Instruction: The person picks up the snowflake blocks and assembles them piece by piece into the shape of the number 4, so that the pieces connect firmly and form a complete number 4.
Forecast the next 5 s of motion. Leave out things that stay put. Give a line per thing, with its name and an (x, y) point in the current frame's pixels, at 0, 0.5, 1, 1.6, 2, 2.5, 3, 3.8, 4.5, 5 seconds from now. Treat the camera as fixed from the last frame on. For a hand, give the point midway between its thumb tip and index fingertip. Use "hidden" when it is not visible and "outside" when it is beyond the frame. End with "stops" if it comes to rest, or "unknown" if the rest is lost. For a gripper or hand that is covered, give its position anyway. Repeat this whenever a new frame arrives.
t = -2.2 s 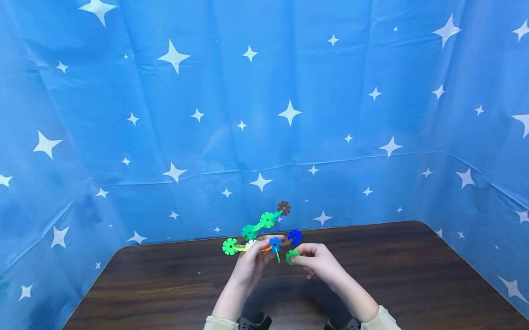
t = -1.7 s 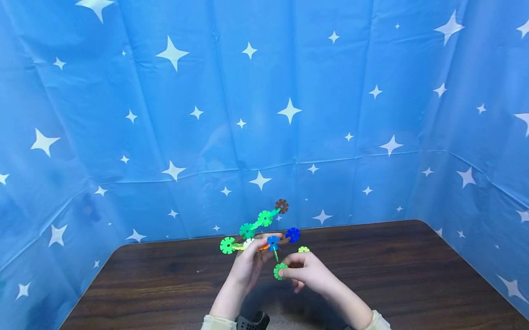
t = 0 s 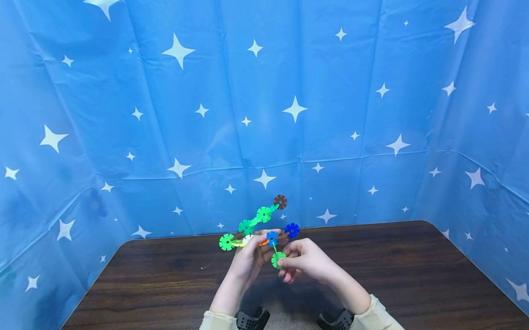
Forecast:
multicolored snowflake block assembly: (260, 234) (261, 234) (263, 234) (265, 232) (265, 229) (267, 228) stops
green snowflake block: (279, 260) (279, 260) (279, 260) (280, 255) stops
right hand: (272, 256) (272, 256) (272, 256) (273, 250) (274, 247) (276, 245) (275, 247) (283, 253) (306, 251) (307, 254)

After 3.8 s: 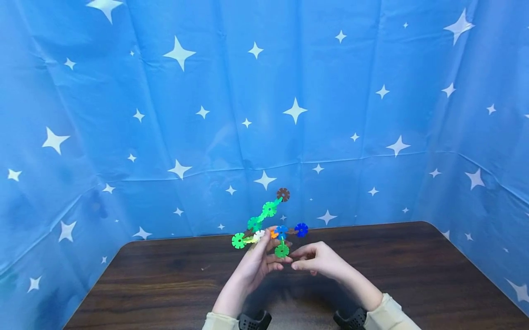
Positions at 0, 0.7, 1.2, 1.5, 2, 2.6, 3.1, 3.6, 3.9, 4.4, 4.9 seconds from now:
brown snowflake block: hidden (317, 261) (317, 261) (318, 263) (311, 224) (294, 219) (288, 223) (285, 224) stops
right hand: (283, 253) (307, 252) (307, 254) (309, 252) (301, 215) (288, 210) (281, 214) (279, 214) (278, 222) stops

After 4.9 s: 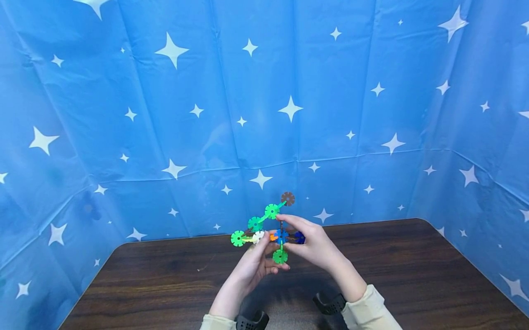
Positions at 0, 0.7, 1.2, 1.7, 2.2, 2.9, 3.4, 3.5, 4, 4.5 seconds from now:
brown snowflake block: (282, 226) (282, 226) (277, 224) (272, 222) (273, 224) (274, 224) (276, 225) stops
yellow snowflake block: (304, 250) (304, 250) (304, 250) (304, 250) (304, 250) (306, 250) (312, 238) (314, 229) (299, 211) (283, 210)
left hand: (268, 227) (269, 227) (264, 223) (258, 223) (261, 223) (262, 224) (263, 225) stops
right hand: (274, 226) (274, 225) (286, 222) (294, 234) (295, 238) (295, 244) (303, 229) (304, 221) (291, 203) (277, 202)

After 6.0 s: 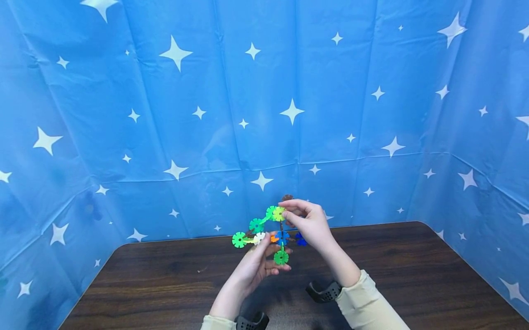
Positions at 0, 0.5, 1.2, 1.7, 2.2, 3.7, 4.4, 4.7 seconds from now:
right hand: (274, 205) (274, 206) (271, 218) stops

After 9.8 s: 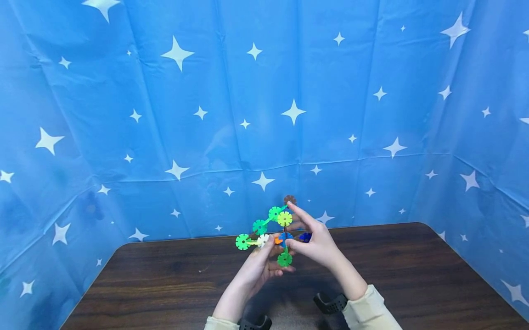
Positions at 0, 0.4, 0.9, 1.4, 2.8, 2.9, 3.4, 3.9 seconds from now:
multicolored snowflake block assembly: (274, 234) (270, 235) (272, 237) (272, 234) (276, 236) (274, 238) (270, 253) (270, 256)
green snowflake block: (284, 259) (282, 261) (283, 264) (284, 261) (285, 262) (284, 264) (280, 275) (280, 277)
brown snowflake block: (285, 230) (281, 230) (283, 232) (284, 230) (285, 231) (284, 233) (279, 249) (278, 252)
yellow snowflake block: (284, 219) (279, 219) (281, 221) (283, 217) (284, 221) (283, 223) (277, 242) (277, 247)
left hand: (273, 230) (268, 230) (272, 235) (269, 230) (240, 239) (239, 241) (238, 254) (238, 259)
right hand: (280, 218) (277, 234) (272, 238) (273, 236) (274, 236) (272, 238) (268, 248) (268, 251)

